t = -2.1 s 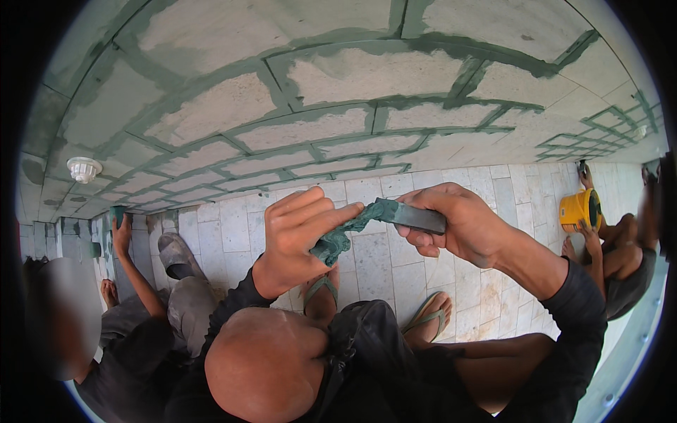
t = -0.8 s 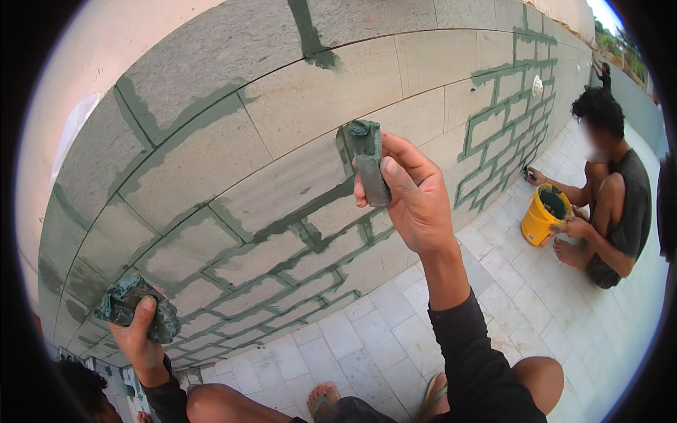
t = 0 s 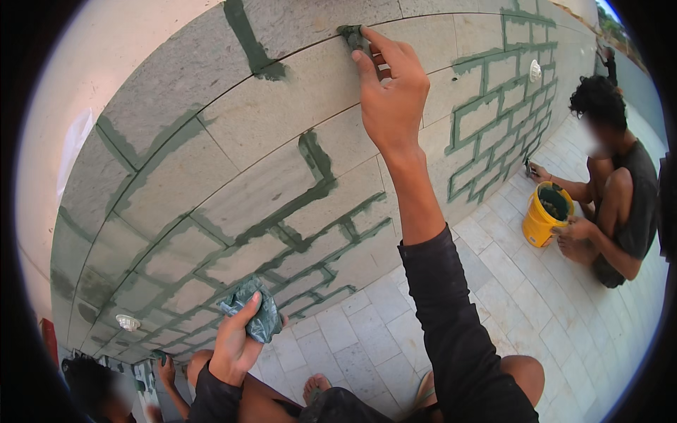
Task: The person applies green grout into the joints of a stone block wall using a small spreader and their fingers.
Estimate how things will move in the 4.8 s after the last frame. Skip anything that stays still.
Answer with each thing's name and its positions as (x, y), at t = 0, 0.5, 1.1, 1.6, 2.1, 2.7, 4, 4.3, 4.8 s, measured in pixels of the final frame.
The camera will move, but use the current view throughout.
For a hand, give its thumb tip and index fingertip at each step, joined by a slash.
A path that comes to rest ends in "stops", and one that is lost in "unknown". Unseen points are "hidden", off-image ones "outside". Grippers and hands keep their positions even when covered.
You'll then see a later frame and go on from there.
small dark rubber grout spreader: (359, 44) (355, 45) (340, 39) (328, 57) (326, 74) (288, 67) (353, 47) (349, 50) (343, 46)
crumpled plastic piece holding green grout: (254, 309) (252, 315) (245, 326) (244, 329) (245, 328) (248, 333) stops
left hand: (253, 295)/(257, 293) (252, 302)/(256, 300) (245, 313)/(251, 311) (243, 314)/(250, 313) (245, 315)/(251, 315) (248, 319)/(254, 317) stops
right hand: (358, 56)/(363, 34) (356, 56)/(357, 41) (334, 37)/(339, 49) (315, 61)/(319, 43) (331, 77)/(333, 60) (286, 67)/(293, 94) (353, 45)/(353, 33) (352, 64)/(351, 45) (353, 46)/(345, 30)

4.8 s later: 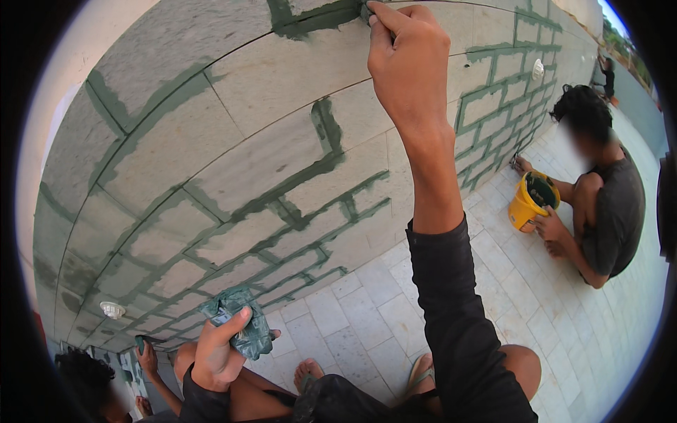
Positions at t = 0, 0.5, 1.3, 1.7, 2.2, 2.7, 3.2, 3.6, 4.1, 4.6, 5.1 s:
small dark rubber grout spreader: (370, 17) (363, 33) (358, 32) (341, 25) (319, 27) (353, 16) (276, 230) (269, 294) (247, 307) (296, 222) (369, 182)
crumpled plastic piece holding green grout: (241, 320) (241, 322) (240, 321) (242, 320) (242, 322) (240, 323) (228, 305) (230, 302) (231, 299) (224, 296) (238, 310)
left hand: (243, 307)/(247, 303) (243, 310)/(246, 304) (244, 311)/(246, 304) (247, 308)/(249, 302) (244, 310)/(248, 304) (245, 311)/(249, 304) (240, 296)/(239, 291) (239, 298)/(232, 291) (237, 308)/(230, 276) (225, 297)/(224, 281) (245, 312)/(239, 301)
right hand: (381, 18)/(374, 1) (372, 42)/(368, 18) (360, 37)/(359, 25) (326, 19)/(328, 20) (316, 41)/(323, 16) (345, 15)/(352, 17) (271, 213)/(269, 200) (272, 296)/(264, 284) (250, 302)/(243, 304) (304, 201)/(281, 193) (382, 165)/(367, 159)

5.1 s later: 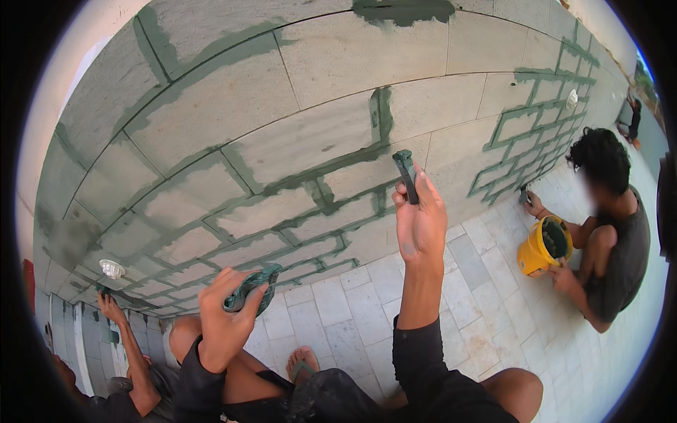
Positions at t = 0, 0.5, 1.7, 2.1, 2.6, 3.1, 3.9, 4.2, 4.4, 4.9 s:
small dark rubber grout spreader: (407, 178) (415, 129) (423, 9) (374, 4) (420, 35) (352, 37) (318, 16) (307, 31) (337, 38) (359, 8)
crumpled plastic piece holding green grout: (253, 288) (260, 296) (262, 304) (260, 306) (261, 306) (267, 307) (263, 309) stops
left hand: (259, 290)/(255, 278) (267, 296)/(266, 285) (268, 305)/(267, 292) (267, 308)/(267, 293) (266, 307)/(266, 293) (275, 308)/(276, 291) (270, 311)/(269, 295) (269, 309)/(270, 293) (268, 314)/(267, 298) (267, 315)/(266, 299)
right hand: (424, 164)/(407, 156) (421, 122)/(412, 105) (424, 11)/(422, 25) (365, 19)/(363, 39) (419, 37)/(427, 21) (343, 44)/(350, 13) (325, 7)/(335, 28) (306, 45)/(311, 23) (335, 43)/(343, 18) (357, 13)/(364, 25)

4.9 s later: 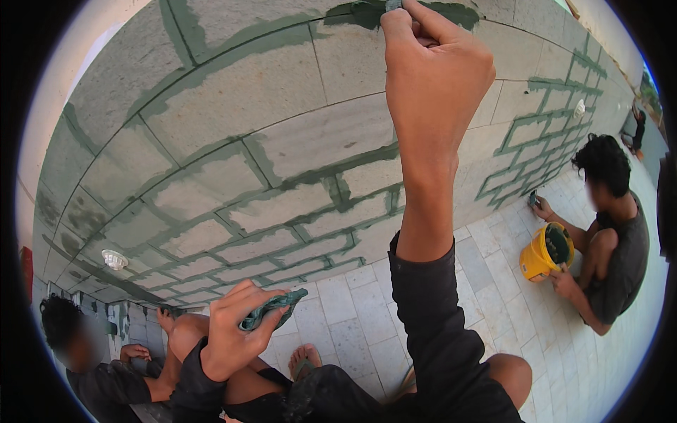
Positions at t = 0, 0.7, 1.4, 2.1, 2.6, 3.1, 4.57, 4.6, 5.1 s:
small dark rubber grout spreader: (396, 10) (337, 29) (322, 43) (278, 57) (454, 30) (320, 36) (453, 54) (447, 54) (451, 39)
right hand: (394, 14)/(399, 26) (335, 45)/(339, 21) (310, 47)/(315, 31) (282, 45)/(290, 37) (461, 17)/(452, 38) (334, 26)/(345, 54) (461, 40)/(464, 28) (457, 44)/(462, 31) (447, 44)/(460, 22)

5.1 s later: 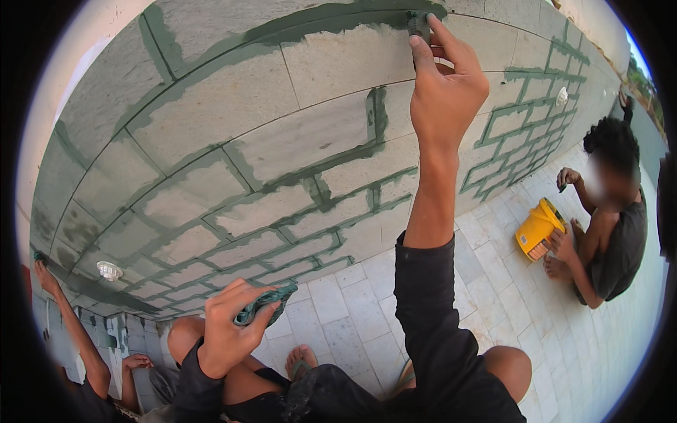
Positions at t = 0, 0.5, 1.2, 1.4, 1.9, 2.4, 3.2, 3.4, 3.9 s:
small dark rubber grout spreader: (419, 35) (420, 29) (266, 53) (317, 21) (321, 41) (301, 31) (349, 209) (281, 227) hidden
crumpled plastic piece holding green grout: (266, 304) (270, 302) (265, 306) (265, 304) (266, 302) (268, 299) (271, 247) (275, 252) (254, 278)
left hand: (272, 307)/(272, 291) (277, 306)/(275, 290) (272, 309)/(271, 292) (272, 305)/(272, 288) (272, 304)/(275, 287) (275, 302)/(276, 285) (276, 255)/(268, 237) (280, 264)/(274, 246) (267, 275)/(262, 268)
right hand: (415, 40)/(427, 18) (426, 35)/(425, 23) (260, 41)/(273, 65) (322, 28)/(330, 15) (310, 50)/(315, 28) (297, 34)/(309, 22) (353, 212)/(347, 182) (290, 246)/(289, 184) (240, 302)/(185, 283)

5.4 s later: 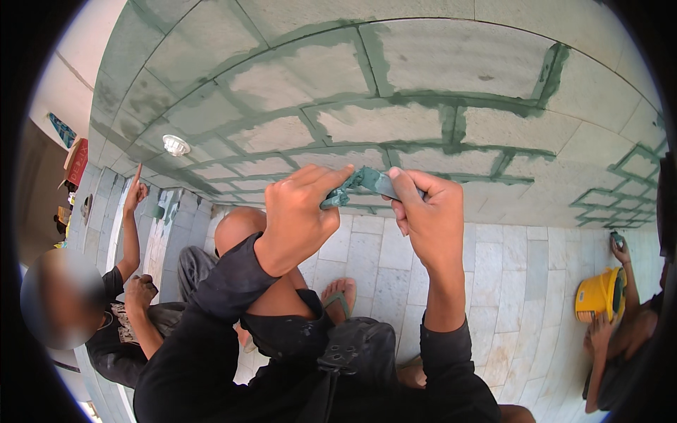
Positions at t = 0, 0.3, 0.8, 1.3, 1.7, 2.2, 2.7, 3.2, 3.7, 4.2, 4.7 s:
small dark rubber grout spreader: (387, 185) (378, 184) (388, 181) (522, 84) outside outside outside outside outside (590, 18) outside
crumpled plastic piece holding green grout: (343, 191) (342, 191) (332, 177) (353, 213) (358, 256) (352, 271) (355, 266) (344, 271) (353, 270) (351, 266) (365, 265)
left hand: (320, 202)/(352, 167) (319, 206)/(350, 167) (324, 181)/(339, 157) (351, 217)/(368, 197) (355, 259)/(386, 236) (343, 271)/(380, 248) (347, 268)/(386, 245) (341, 268)/(377, 247) (349, 270)/(388, 249) (348, 268)/(391, 246) (363, 269)/(407, 246)
right hand: (394, 169)/(385, 195) (392, 171)/(380, 196) (402, 166)/(381, 181) (524, 107)/(530, 66) outside outside unknown

